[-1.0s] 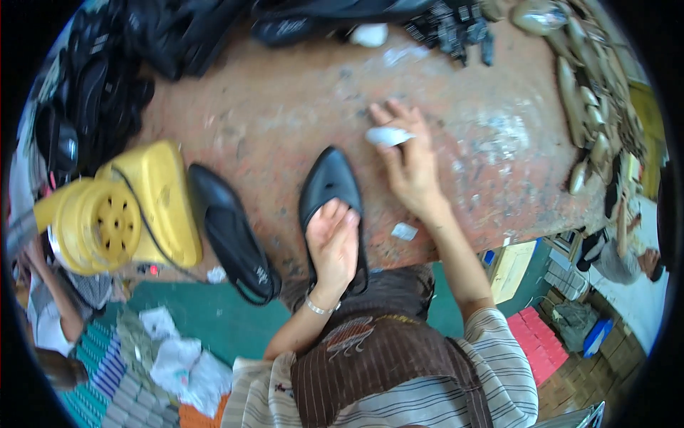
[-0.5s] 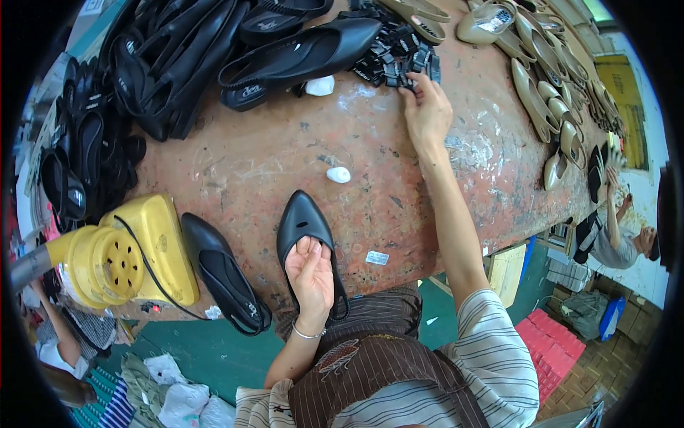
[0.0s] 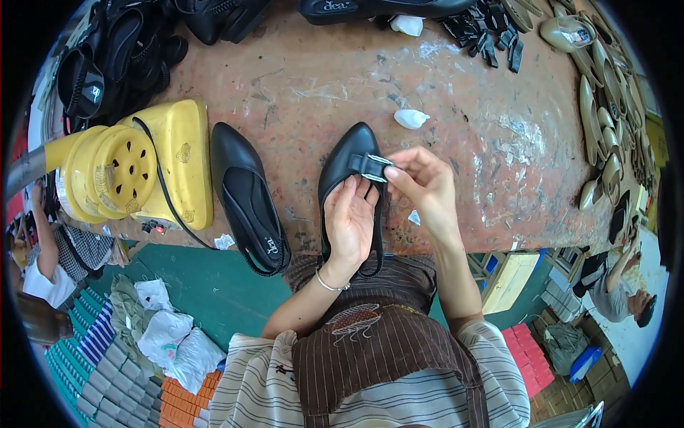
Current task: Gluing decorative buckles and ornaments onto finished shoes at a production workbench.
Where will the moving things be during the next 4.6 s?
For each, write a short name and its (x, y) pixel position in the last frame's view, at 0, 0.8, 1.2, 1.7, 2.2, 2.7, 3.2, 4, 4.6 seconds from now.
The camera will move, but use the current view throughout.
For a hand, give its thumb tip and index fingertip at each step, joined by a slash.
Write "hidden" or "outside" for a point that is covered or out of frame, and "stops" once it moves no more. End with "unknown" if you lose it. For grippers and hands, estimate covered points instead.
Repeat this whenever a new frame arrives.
black pointed slingback shoe: (351, 184) (350, 189) (347, 192) (140, 5) hidden hidden hidden hidden hidden
black pointed slingback shoe: (247, 198) (247, 198) (247, 198) (265, 225) (326, 203) (343, 219) (340, 209) stops
small white glue bottle: (410, 119) (410, 119) (410, 119) (410, 119) (410, 119) (419, 129) (392, 192) (379, 189) (377, 188)
black bow with silver buckle: (373, 167) (363, 162) (363, 169) (133, 6) hidden hidden hidden hidden hidden
left hand: (350, 178)/(361, 170) (352, 171)/(366, 163) (354, 173)/(367, 170) (91, 110)/(100, 79) unknown
right hand: (390, 171)/(392, 161) (372, 162)/(388, 155) (375, 177)/(392, 174) (290, 201)/(296, 172) (407, 205)/(418, 183) (411, 135)/(419, 120) (393, 200)/(395, 182) stops

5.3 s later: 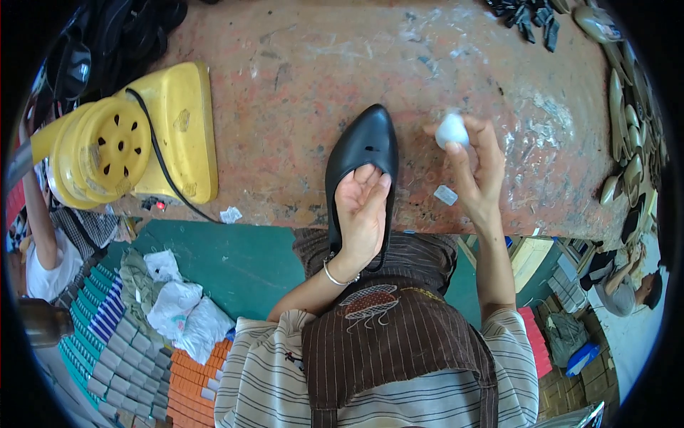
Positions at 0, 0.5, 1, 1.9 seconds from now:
small white glue bottle: (452, 132) (431, 92) stops
black bow with silver buckle: hidden hidden (486, 129) (369, 150)
left hand: (387, 180)/(377, 165) (370, 189)/(356, 154) (379, 179)/(370, 160) (372, 164)/(373, 150)
right hand: (435, 148)/(438, 130) (506, 74)/(518, 64) (500, 143)/(489, 136) (386, 151)/(397, 143)

